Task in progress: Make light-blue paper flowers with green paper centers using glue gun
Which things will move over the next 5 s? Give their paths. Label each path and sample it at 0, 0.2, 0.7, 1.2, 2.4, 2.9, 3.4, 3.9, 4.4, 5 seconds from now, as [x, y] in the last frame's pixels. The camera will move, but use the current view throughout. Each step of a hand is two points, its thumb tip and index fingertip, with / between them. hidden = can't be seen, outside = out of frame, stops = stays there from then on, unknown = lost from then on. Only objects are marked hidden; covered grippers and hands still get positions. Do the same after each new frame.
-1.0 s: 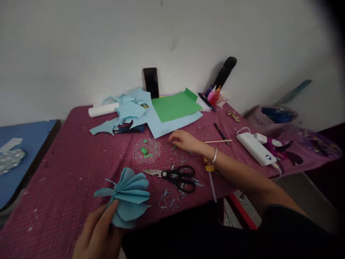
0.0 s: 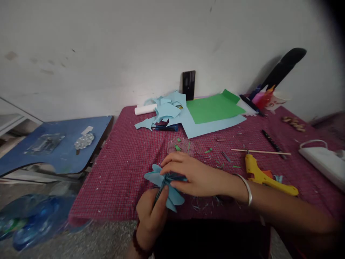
light-blue paper flower: [166, 184] [165, 187] [163, 189] [160, 189] [156, 194] [155, 198] [155, 198] [157, 196] [156, 196] [159, 195]
left hand: [162, 194]/[168, 188] [162, 198]/[169, 191] [163, 204]/[162, 203] [154, 205]/[156, 209] [144, 204]/[150, 195] [145, 210]/[155, 205] [146, 207]/[153, 203] [149, 204]/[154, 201] [152, 208]/[157, 202] [152, 204]/[157, 200]
right hand: [172, 183]/[162, 176] [171, 179]/[163, 175] [167, 185]/[168, 186] [164, 186]/[165, 187] [159, 185]/[158, 189] [155, 189]/[155, 192] [162, 182]/[162, 194] [162, 186]/[161, 190] [162, 195]/[162, 198] [170, 179]/[164, 186]

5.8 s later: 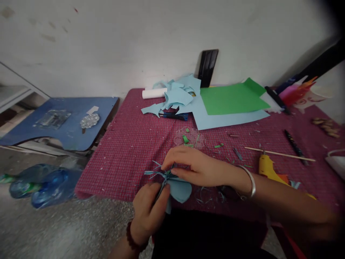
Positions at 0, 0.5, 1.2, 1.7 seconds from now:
left hand: [163, 194]/[170, 187] [165, 193]/[172, 186] [170, 197]/[176, 189] [171, 200]/[178, 191]
right hand: [172, 172]/[165, 174] [169, 174]/[165, 177] [167, 174]/[169, 177] [162, 172]/[172, 173]

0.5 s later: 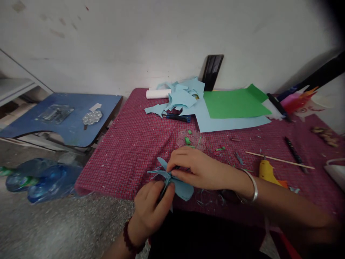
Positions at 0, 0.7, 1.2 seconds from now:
left hand: [167, 192]/[174, 185] [172, 196]/[178, 189] [173, 199]/[180, 190]
right hand: [172, 174]/[168, 177] [170, 174]/[172, 176] [166, 171]/[175, 173]

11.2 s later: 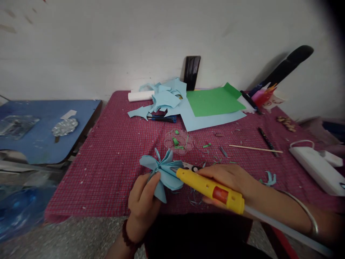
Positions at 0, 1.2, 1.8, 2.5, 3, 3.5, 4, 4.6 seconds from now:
yellow glue gun: [211, 190] [196, 179] [199, 183] [196, 179] [208, 182] [200, 184] [250, 144] [251, 140]
right hand: [202, 199]/[191, 178] [193, 194]/[189, 175] [196, 199]/[192, 179] [191, 195]/[187, 174] [200, 193]/[197, 174] [196, 193]/[192, 172] [246, 151]/[248, 130] [229, 148]/[222, 145]

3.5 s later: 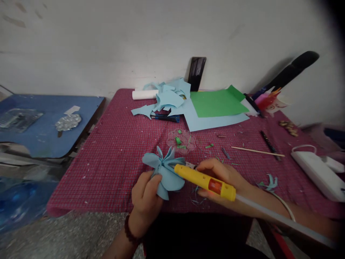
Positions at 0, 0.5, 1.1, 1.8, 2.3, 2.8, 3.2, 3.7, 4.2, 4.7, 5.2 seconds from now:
light-blue paper flower: [164, 171] [162, 170] [161, 173] [171, 166] [174, 162] stops
yellow glue gun: [206, 183] [255, 146] [259, 143] stops
small green paper flower center: [209, 146] [209, 146] [209, 146] [210, 144] [185, 147] [185, 151] [184, 150] [183, 149] [184, 148] [184, 146] [179, 153]
left hand: [160, 178]/[163, 178] [156, 175]/[154, 176] [157, 180]/[151, 180] [166, 172]/[170, 171] [172, 172]/[178, 169] [178, 173]/[183, 171] [179, 175]/[184, 171] [178, 174]/[183, 171] [176, 173]/[183, 170] [175, 173]/[182, 170] [173, 171]/[180, 169]
right hand: [199, 192]/[197, 171] [250, 154]/[252, 133] [233, 149]/[226, 147] [211, 145]/[209, 145] [191, 156]/[192, 154] [190, 158]/[188, 159] [188, 157]/[187, 158] [187, 155]/[185, 156] [184, 154]/[184, 156] [182, 152]/[183, 153] [179, 152]/[177, 149]

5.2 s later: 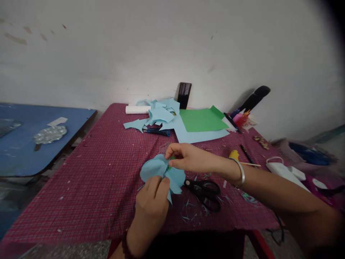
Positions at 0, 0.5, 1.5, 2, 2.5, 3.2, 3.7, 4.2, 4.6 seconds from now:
light-blue paper flower: [163, 175] [162, 175] [160, 173] [140, 175] [126, 164] [114, 132] [136, 145] [131, 145] [135, 146]
small green paper flower center: [170, 166] [169, 166] [163, 159] [138, 156] [128, 147] [108, 121] [138, 138] [138, 139] [134, 137]
black-handled scissors: [199, 190] [199, 190] [199, 190] [199, 190] [199, 190] [199, 190] [195, 187] [189, 156] [189, 173]
left hand: [164, 184]/[170, 182] [164, 184]/[170, 181] [156, 181]/[162, 178] [135, 180]/[132, 179] [123, 170]/[122, 168] [111, 137]/[106, 136] [128, 155]/[134, 154] [120, 154]/[129, 154] [126, 153]/[122, 150]
right hand: [169, 164]/[167, 161] [172, 164]/[168, 163] [170, 146]/[170, 146] [175, 150]/[173, 152] [187, 144]/[191, 148] [219, 168]/[219, 173] [210, 195]/[199, 189] [202, 165]/[195, 159] [204, 178]/[199, 176]

